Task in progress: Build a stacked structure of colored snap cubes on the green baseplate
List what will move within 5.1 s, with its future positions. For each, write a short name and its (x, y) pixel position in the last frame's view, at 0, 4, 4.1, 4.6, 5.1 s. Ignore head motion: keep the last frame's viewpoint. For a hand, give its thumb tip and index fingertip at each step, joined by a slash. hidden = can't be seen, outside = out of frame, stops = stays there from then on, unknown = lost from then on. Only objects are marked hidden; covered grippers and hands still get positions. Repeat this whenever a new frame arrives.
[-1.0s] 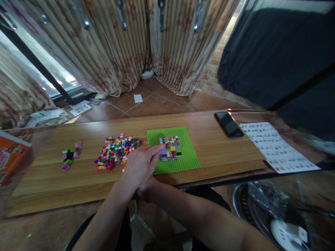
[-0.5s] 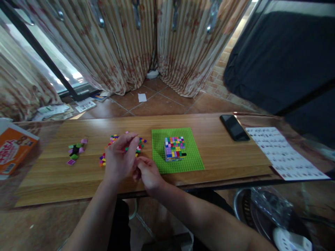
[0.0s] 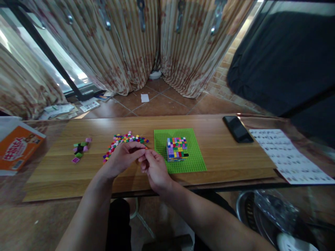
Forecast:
left hand: (146, 151)/(147, 153) (165, 145)/(168, 143) (157, 142)/(159, 140) (136, 145)/(138, 142) (142, 142)/(143, 142)

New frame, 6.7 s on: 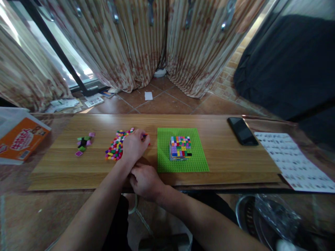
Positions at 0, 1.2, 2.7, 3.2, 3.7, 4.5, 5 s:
purple snap cube: hidden (137, 146) hidden (187, 141) (188, 141) (190, 147) (188, 148)
green snap cube: hidden (133, 147) (144, 155) (145, 155) (145, 155) hidden hidden
left hand: (147, 136)/(146, 137) (134, 134)/(137, 132) (154, 140)/(156, 141) (156, 142)/(158, 142) stops
right hand: (129, 177)/(129, 178) (133, 165)/(130, 169) (170, 145)/(170, 144) (191, 142)/(187, 140) (192, 142)/(190, 141) (190, 149)/(192, 148) (187, 148)/(192, 146)

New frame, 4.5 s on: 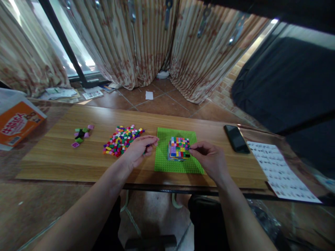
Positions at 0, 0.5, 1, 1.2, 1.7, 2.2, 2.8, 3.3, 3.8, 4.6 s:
green snap cube: hidden hidden hidden hidden (152, 156) (152, 150) hidden hidden (193, 146) (188, 150)
left hand: (158, 140)/(158, 141) (159, 140)/(159, 142) (160, 141)/(160, 142) (163, 143)/(163, 144) (164, 143)/(165, 145) (145, 127)/(161, 132) (145, 128)/(163, 133) (148, 131)/(158, 134) stops
right hand: (189, 150)/(190, 149) (187, 149)/(191, 148) (186, 149)/(190, 148) (186, 148)/(190, 148) (192, 143)/(195, 147) (163, 151)/(160, 152) (153, 152)/(152, 152) (187, 139)/(188, 138) (194, 148)/(194, 147) (187, 148)/(190, 152)

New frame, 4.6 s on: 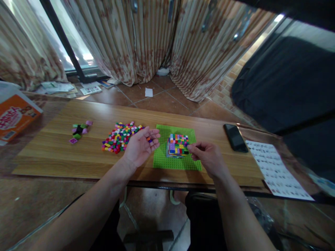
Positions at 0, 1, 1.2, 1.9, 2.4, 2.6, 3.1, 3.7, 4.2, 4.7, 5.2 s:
orange snap cube: (148, 138) (154, 142) (156, 144) (154, 142) (153, 140) (152, 140) (152, 140) (160, 138) hidden hidden hidden
purple snap cube: (150, 141) (156, 144) (159, 145) (157, 143) (157, 140) hidden hidden hidden hidden hidden hidden
left hand: (149, 128)/(157, 132) (156, 133)/(164, 137) (159, 135)/(166, 139) (155, 131)/(164, 136) (145, 125)/(163, 128) (143, 125)/(162, 129) (145, 127)/(161, 132) (159, 138)/(158, 141) (176, 144)/(177, 147) (182, 142)/(179, 145) (181, 140)/(178, 145)
right hand: (187, 146)/(190, 150) (185, 146)/(189, 150) (186, 145)/(190, 149) (204, 132)/(202, 142) (155, 144)/(154, 139) (154, 143)/(151, 141) (154, 143)/(151, 142) (162, 141)/(158, 139) (192, 130)/(191, 130) (188, 133)/(187, 132) (188, 134)/(186, 133)

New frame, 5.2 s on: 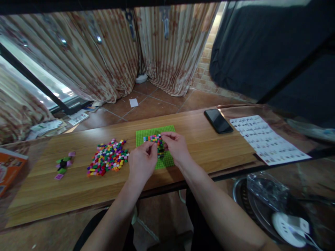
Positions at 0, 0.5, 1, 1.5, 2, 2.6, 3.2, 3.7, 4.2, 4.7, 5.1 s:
purple snap cube: hidden hidden hidden hidden (129, 154) (134, 154) (140, 147) (154, 151) hidden hidden hidden
left hand: (156, 145)/(157, 150) (156, 145)/(157, 147) (156, 146)/(157, 147) (155, 147)/(158, 149) (115, 140)/(133, 141) (123, 143)/(137, 142) (140, 150)/(143, 155) (153, 152)/(155, 152) (158, 148)/(157, 148) stops
right hand: (162, 136)/(161, 135) (159, 142)/(160, 135) (159, 141)/(159, 135) (159, 139)/(160, 136) (138, 154)/(133, 154) (136, 156)/(131, 155) (144, 148)/(139, 146) (165, 132)/(165, 133) (163, 134)/(163, 135) (162, 134)/(162, 136) (159, 137)/(160, 136)

